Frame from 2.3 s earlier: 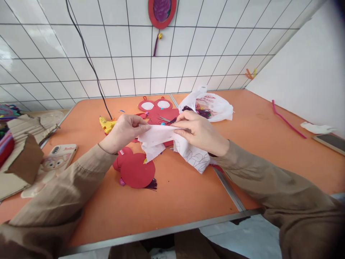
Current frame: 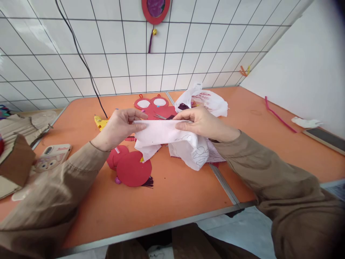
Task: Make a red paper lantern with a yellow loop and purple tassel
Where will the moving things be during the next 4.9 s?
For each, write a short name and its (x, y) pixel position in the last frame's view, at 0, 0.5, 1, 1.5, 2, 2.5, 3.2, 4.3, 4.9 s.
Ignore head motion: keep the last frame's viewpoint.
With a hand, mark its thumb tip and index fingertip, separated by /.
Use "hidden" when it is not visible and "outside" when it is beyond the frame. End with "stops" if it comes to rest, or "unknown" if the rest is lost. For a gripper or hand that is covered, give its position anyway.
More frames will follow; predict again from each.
white tissue paper sheet with line drawings: (171, 137) (172, 139) (172, 135) (173, 134) (174, 133) (173, 135) (171, 143) (171, 143) (171, 147)
left hand: (149, 126)/(146, 119) (148, 116)/(146, 128) unknown
right hand: (173, 126)/(175, 128) (173, 127)/(177, 132) (177, 124)/(179, 126) (181, 128)/(180, 128) (181, 125)/(179, 122) (182, 134)/(171, 130) (172, 136)/(167, 135) (174, 134)/(177, 137) (168, 144)/(179, 142)

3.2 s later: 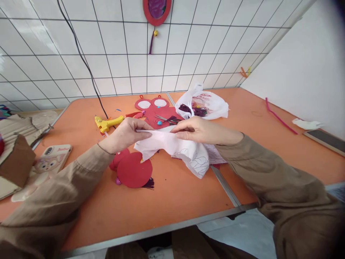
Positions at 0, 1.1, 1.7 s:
left hand: (153, 136)/(156, 134) (156, 143)/(146, 146) (157, 138)/(142, 142)
right hand: (173, 137)/(168, 136) (175, 135)/(178, 138) (169, 145)/(180, 143)

